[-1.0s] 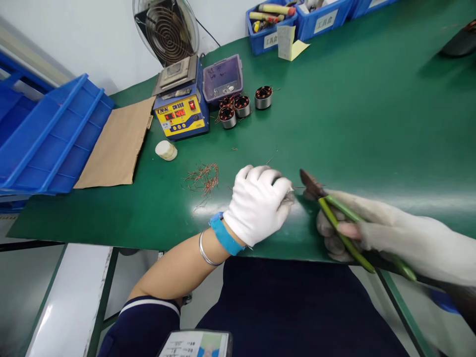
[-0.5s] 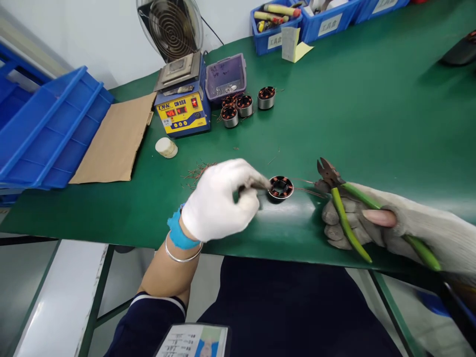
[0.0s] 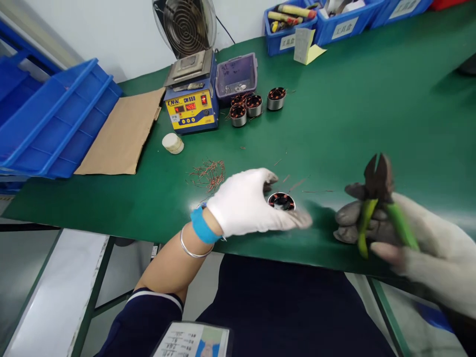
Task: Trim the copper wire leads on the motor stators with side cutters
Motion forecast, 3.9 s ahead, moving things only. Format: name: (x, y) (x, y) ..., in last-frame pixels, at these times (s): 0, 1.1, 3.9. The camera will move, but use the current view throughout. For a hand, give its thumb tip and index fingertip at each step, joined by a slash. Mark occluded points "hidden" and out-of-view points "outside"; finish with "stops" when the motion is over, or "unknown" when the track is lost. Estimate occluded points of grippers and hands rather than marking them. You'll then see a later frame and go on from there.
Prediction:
green-handled side cutters: (380, 201) (295, 222) hidden
left hand: (303, 210)/(274, 180) (275, 160)/(266, 145) (274, 166)/(262, 142)
right hand: (359, 230)/(339, 196) (308, 221)/(282, 209) unknown

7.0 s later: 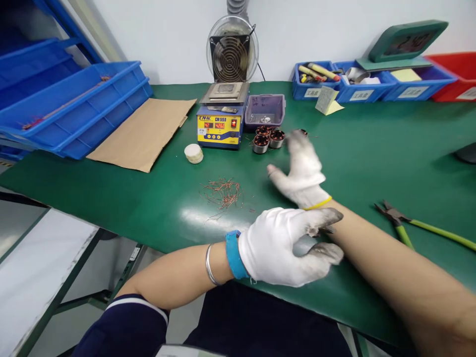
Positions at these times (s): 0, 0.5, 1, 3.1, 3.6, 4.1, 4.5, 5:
copper-wound motor stator: (300, 137) (298, 166) (299, 216) (301, 228) (301, 222) (302, 220) (302, 221) (304, 224)
left hand: (337, 253)/(340, 219) (303, 212)/(293, 177) (287, 217)/(291, 212) (316, 246)/(298, 217) (288, 204)/(290, 207) (318, 254)/(295, 177) (313, 237)/(297, 177) (311, 236)/(303, 183)
right hand: (266, 170)/(280, 137) (293, 173)/(298, 169) (295, 223)/(300, 179) (358, 179)/(354, 182) (292, 230)/(296, 209) (302, 213)/(303, 207) (307, 214)/(302, 184) (325, 199)/(324, 174)

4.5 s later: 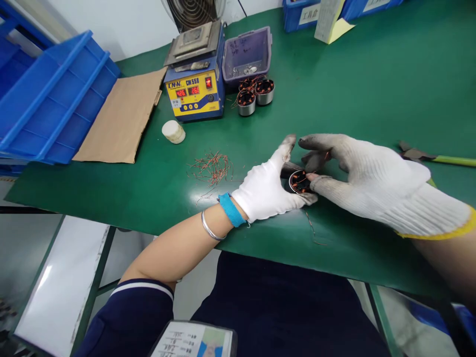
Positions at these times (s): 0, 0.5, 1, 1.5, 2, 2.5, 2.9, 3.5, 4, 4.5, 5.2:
copper-wound motor stator: (300, 183) (303, 186) (301, 187) (300, 183) (299, 182) (293, 184) (294, 189) (293, 194) (300, 195) (290, 195) (306, 189)
left hand: (314, 198)/(292, 135) (312, 197)/(300, 140) (318, 196)/(296, 140) (310, 194)/(292, 132) (317, 194)/(277, 130) (264, 162)/(251, 114) (297, 197)/(309, 174) (305, 203)/(297, 187) (301, 195)/(300, 193) (309, 210)/(302, 176) (317, 202)/(303, 170)
right hand: (306, 175)/(299, 142) (327, 153)/(325, 123) (348, 149)/(356, 120) (308, 195)/(310, 200) (315, 194)/(319, 201) (307, 196)/(309, 199) (310, 194)/(312, 195) (314, 190)/(319, 192) (311, 193)/(317, 196) (310, 216)/(310, 207) (315, 183)/(326, 202)

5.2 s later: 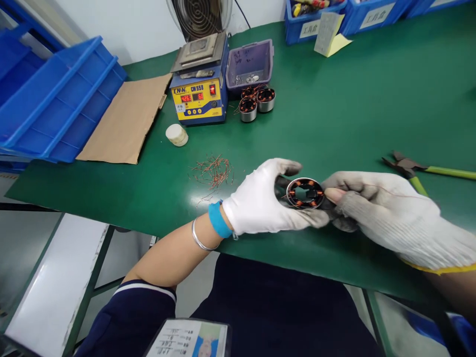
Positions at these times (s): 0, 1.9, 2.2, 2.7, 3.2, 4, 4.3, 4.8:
copper-wound motor stator: (304, 194) (287, 190) (287, 188) (278, 196) (279, 195) (287, 202) (287, 196) (287, 194)
left hand: (315, 207)/(302, 176) (288, 205)/(298, 160) (296, 188)/(271, 195) (298, 212)/(277, 187) (297, 193)/(291, 194) (296, 222)/(284, 193) (300, 213)/(283, 188) (299, 211)/(281, 186)
right hand: (312, 189)/(324, 207) (376, 149)/(370, 180) (291, 209)/(301, 216) (298, 195)/(285, 170) (320, 194)/(313, 167) unknown

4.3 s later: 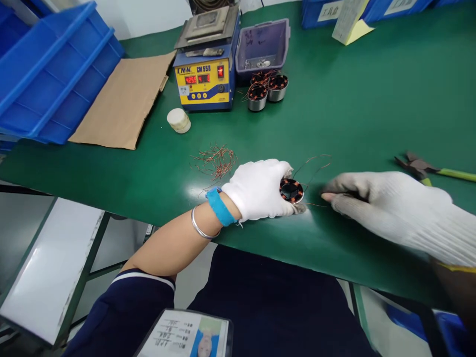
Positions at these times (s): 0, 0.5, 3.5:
left hand: (304, 208)/(287, 183) (303, 207)/(285, 181) (302, 205)/(305, 153)
right hand: (323, 191)/(325, 196) (316, 206)/(310, 201) (311, 203)/(303, 174)

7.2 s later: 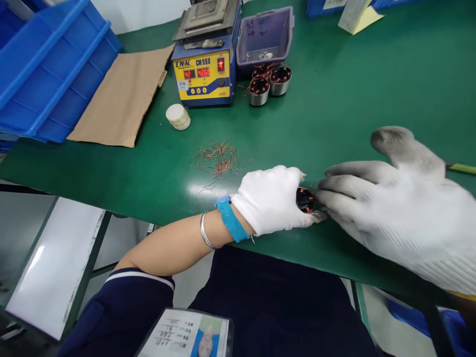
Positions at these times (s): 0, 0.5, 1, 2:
copper-wound motor stator: (305, 200) (297, 196) (300, 195) (316, 198)
left hand: (328, 210)/(296, 184) (322, 209)/(295, 184) (320, 212)/(293, 185) (280, 162)/(283, 156)

